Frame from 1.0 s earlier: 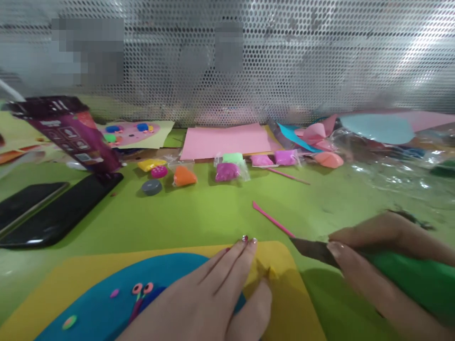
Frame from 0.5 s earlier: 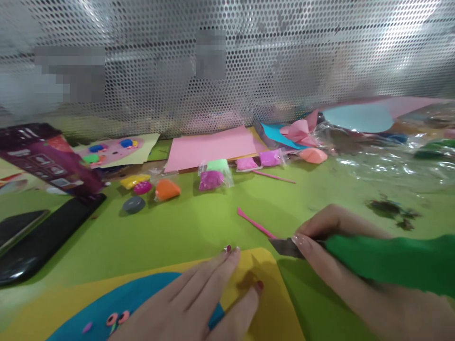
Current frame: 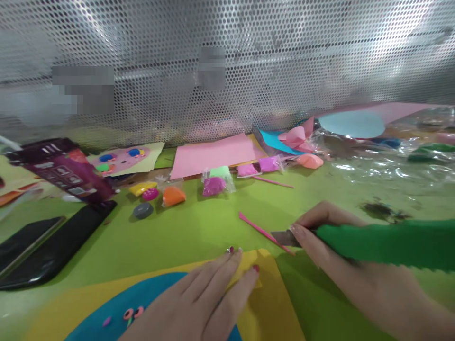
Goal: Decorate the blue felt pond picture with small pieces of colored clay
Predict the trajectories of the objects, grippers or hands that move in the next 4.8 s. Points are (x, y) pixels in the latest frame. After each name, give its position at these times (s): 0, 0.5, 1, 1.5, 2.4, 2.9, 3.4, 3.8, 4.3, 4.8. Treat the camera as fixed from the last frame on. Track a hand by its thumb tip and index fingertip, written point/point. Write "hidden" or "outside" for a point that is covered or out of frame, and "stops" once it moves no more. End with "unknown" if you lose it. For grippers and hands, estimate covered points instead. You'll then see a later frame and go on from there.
green utility knife: (370, 242) hidden hidden hidden (166, 217) (179, 220) (149, 237) (118, 250) (73, 269) (73, 269)
bag of salmon-pink clay: (309, 161) (309, 161) (309, 161) (309, 161) (309, 161) (309, 161) (312, 152) (225, 184) (223, 200) (219, 207)
left hand: (212, 306)/(253, 273) outside/(242, 234) (227, 239)/(236, 229) (207, 220)/(204, 213) (140, 224)/(160, 207) (152, 236)/(171, 215) (178, 218)/(182, 211) (174, 196)/(192, 214) (207, 230)/(193, 242) (210, 236)/(195, 246)
right hand: (296, 225)/(302, 239) (306, 185)/(301, 188) (276, 277)/(239, 261) (245, 272)/(220, 208) (272, 194)/(264, 195) (282, 174)/(279, 175) (306, 151)/(302, 141) (244, 196)/(199, 170) (215, 239)/(201, 233) (196, 254)/(194, 263)

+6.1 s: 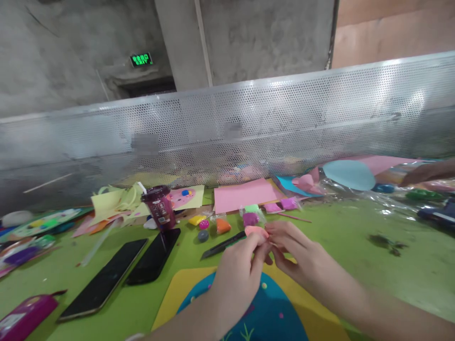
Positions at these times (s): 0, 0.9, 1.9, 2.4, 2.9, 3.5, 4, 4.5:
bag of salmon-pink clay: (256, 233) (258, 232) (258, 238) (260, 246) (262, 251) (258, 246) (263, 253) (257, 247)
left hand: (266, 245)/(269, 256) (262, 254)/(259, 264) (269, 256)/(263, 260) (263, 250)/(263, 236) (256, 249)/(263, 244) (259, 248)/(258, 243) (276, 257)/(268, 248) (267, 247)/(262, 235)
right hand: (276, 251)/(264, 248) (278, 247)/(272, 251) (280, 242)/(276, 254) (277, 238)/(274, 245) (269, 249)/(264, 257) (279, 231)/(271, 237) (283, 233)/(272, 245) (283, 229)/(264, 226)

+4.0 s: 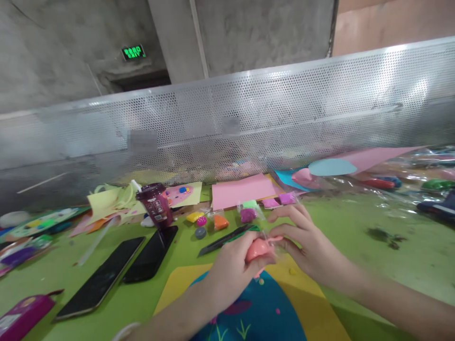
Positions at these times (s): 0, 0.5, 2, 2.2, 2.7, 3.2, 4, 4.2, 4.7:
bag of salmon-pink clay: (260, 250) (254, 244) (260, 252) (259, 248) (256, 249) (252, 248) (249, 244) (248, 246) (250, 250)
small piece of salmon-pink clay: hidden hidden hidden hidden (286, 207) (283, 242) (286, 217) (283, 221) (277, 228)
left hand: (273, 254)/(266, 244) (264, 244)/(260, 231) (271, 253)/(267, 238) (269, 249)/(265, 233) (266, 250)/(258, 227) (263, 251)/(258, 224) (254, 245)/(252, 221) (254, 246)/(251, 224) (254, 252)/(255, 230)
right hand: (280, 230)/(269, 242) (281, 225)/(260, 222) (273, 242)/(263, 250) (275, 232)/(268, 240) (282, 206)/(278, 207) (274, 247)/(256, 245) (277, 223)/(274, 231) (307, 268)/(295, 271) (300, 271)/(296, 269)

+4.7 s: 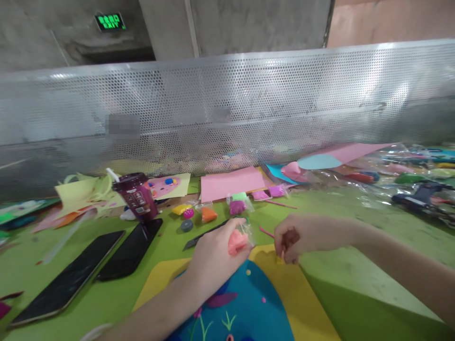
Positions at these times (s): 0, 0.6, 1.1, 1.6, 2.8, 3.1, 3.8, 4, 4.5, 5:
bag of salmon-pink clay: (238, 242) (231, 229) (224, 223) hidden hidden hidden (219, 230) (228, 233) stops
small piece of salmon-pink clay: (266, 219) (259, 228) (257, 229) (254, 232) (251, 229) (251, 229) (259, 226) (262, 225) (259, 234) (259, 234)
left hand: (242, 243)/(243, 221) (232, 234)/(232, 208) (254, 225)/(264, 232) (253, 227)/(256, 234) (240, 218)/(242, 223) (245, 224)/(248, 220) (255, 231)/(257, 216) (241, 223)/(237, 205) (231, 233)/(227, 210) (231, 232)/(231, 210)
right hand: (287, 260)/(283, 259) (258, 231)/(255, 232) (258, 227)/(250, 231) (266, 221)/(259, 228) (260, 230)/(258, 234) (262, 233)/(255, 236) (255, 235)/(249, 240) (258, 225)/(259, 230) (286, 257)/(287, 272) unknown

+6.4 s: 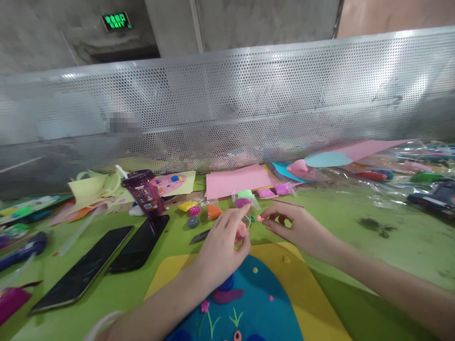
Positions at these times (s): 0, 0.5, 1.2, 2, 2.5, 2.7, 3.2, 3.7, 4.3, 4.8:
bag of salmon-pink clay: (242, 231) (241, 238) (243, 238) (244, 239) (245, 241) (241, 240) (239, 225) (235, 235) (242, 243) (247, 254)
small piece of salmon-pink clay: (259, 219) (259, 229) hidden hidden hidden hidden hidden hidden hidden hidden
left hand: (243, 233)/(252, 206) (256, 238)/(259, 230) (248, 213)/(250, 222) (247, 210)/(250, 219) (249, 214)/(249, 224) (244, 210)/(244, 222) (227, 203)/(231, 213) (223, 204)/(227, 213) (229, 209)/(233, 219) (237, 218)/(240, 228)
right hand: (266, 220)/(260, 222) (266, 231)/(259, 232) (257, 238)/(252, 242) (253, 234)/(245, 219) (253, 237)/(253, 229) (265, 243)/(255, 233) (258, 219)/(256, 229) (255, 228)/(260, 239) (254, 236)/(259, 245) (255, 240)/(262, 251)

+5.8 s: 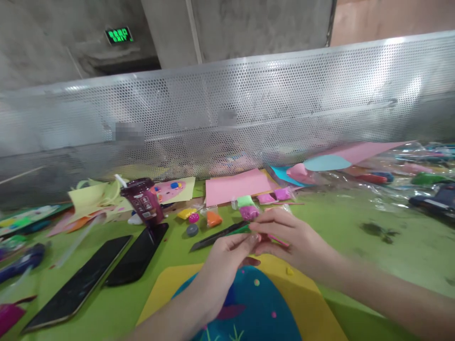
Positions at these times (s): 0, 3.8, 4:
left hand: (260, 233)/(266, 234) (289, 273)/(292, 296) (291, 279)/(291, 297)
right hand: (260, 237)/(250, 233) (289, 276)/(286, 281) (288, 284)/(285, 284)

